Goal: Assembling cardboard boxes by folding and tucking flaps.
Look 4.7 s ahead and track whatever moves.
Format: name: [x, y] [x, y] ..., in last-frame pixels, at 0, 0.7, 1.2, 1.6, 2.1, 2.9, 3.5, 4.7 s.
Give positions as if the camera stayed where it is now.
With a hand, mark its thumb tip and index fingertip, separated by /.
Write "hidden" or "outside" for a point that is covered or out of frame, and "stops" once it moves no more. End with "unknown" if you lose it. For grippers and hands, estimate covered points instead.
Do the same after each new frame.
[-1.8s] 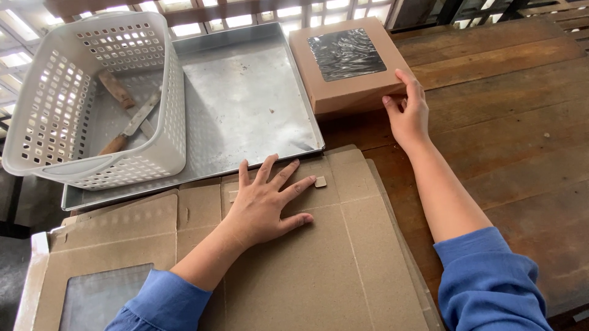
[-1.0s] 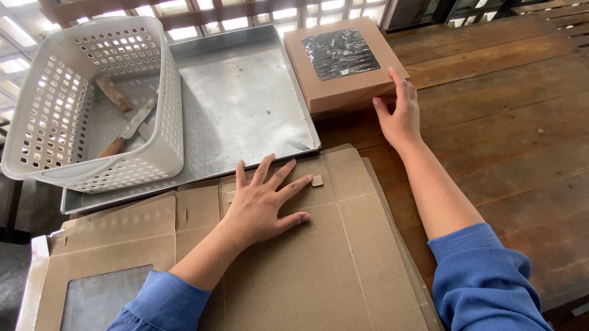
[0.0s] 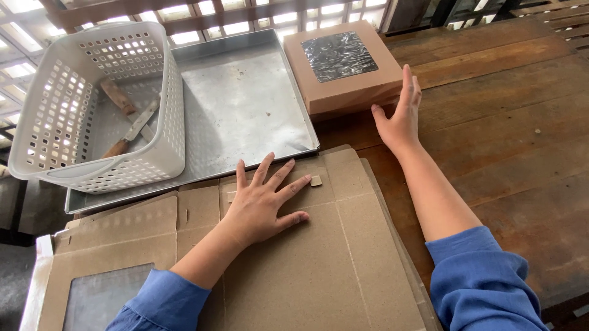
flat cardboard box blank with window: [235, 286] [235, 286] [235, 286] [235, 286] [235, 286] [232, 285] [220, 292] [200, 300]
left hand: [309, 217]/[308, 177] [252, 274]/[247, 230] outside outside outside outside outside outside
right hand: [376, 106]/[405, 67] [316, 227]/[305, 192] [316, 229]/[302, 191] [316, 208]/[312, 161] [319, 196]/[324, 164] [368, 186]/[362, 166] [346, 174]/[356, 179] [342, 206]/[343, 204]

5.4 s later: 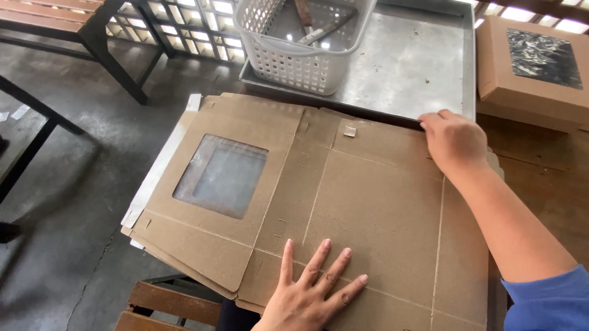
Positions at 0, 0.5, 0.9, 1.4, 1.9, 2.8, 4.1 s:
left hand: [345, 305]/[366, 276] [346, 298]/[369, 276] [347, 300]/[369, 276] outside/[371, 274] [343, 304]/[371, 276] outside/[411, 305] [376, 313]/[404, 291]
right hand: [428, 123]/[422, 120] [436, 128]/[431, 128] [453, 167]/[489, 128] [477, 183]/[484, 162] [503, 198]/[516, 170] [386, 237]/[389, 192] [384, 194]/[388, 155]

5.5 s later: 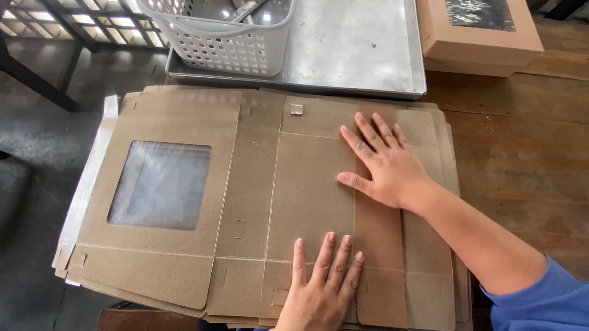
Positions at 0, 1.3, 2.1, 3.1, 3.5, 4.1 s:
left hand: [349, 285]/[363, 253] outside/[360, 253] outside/[363, 256] outside/[364, 256] outside/[370, 261] outside/[369, 259]
right hand: [340, 177]/[344, 128] [347, 184]/[347, 142] [357, 297]/[356, 244] [348, 240]/[349, 189] [354, 287]/[352, 236] [342, 181]/[350, 132]

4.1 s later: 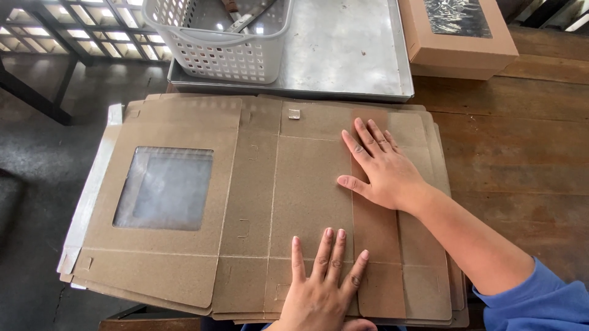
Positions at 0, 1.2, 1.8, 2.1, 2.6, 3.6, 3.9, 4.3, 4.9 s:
flat cardboard box blank with window: [274, 194] [274, 194] [275, 193] [274, 192] [265, 194] stops
left hand: outside/[369, 251] [379, 322]/[350, 242] [390, 329]/[390, 254] [397, 323]/[406, 270] [379, 322]/[390, 271] [390, 314]/[403, 261] [390, 306]/[402, 261] [386, 312]/[404, 265] [405, 286]/[408, 257]
right hand: [340, 179]/[345, 133] [336, 169]/[345, 127] [424, 147]/[396, 115] [420, 133]/[424, 98] [411, 133]/[429, 92] [353, 218]/[377, 150] [357, 171]/[362, 128] [356, 223]/[359, 168] [342, 193]/[351, 141]

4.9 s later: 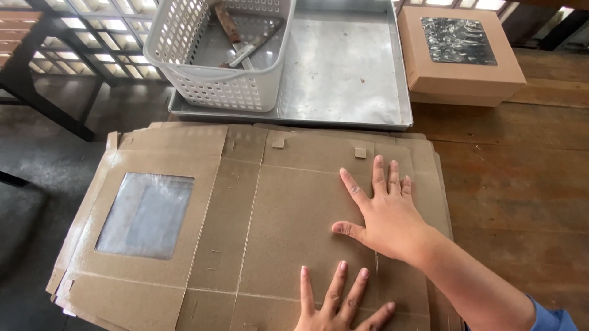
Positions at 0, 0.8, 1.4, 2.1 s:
left hand: [398, 329]/[397, 300] [394, 329]/[399, 302] [383, 330]/[398, 302] outside/[399, 300]
right hand: [332, 225]/[344, 170] [332, 228]/[348, 172] [333, 249]/[340, 191] [333, 254]/[343, 198]

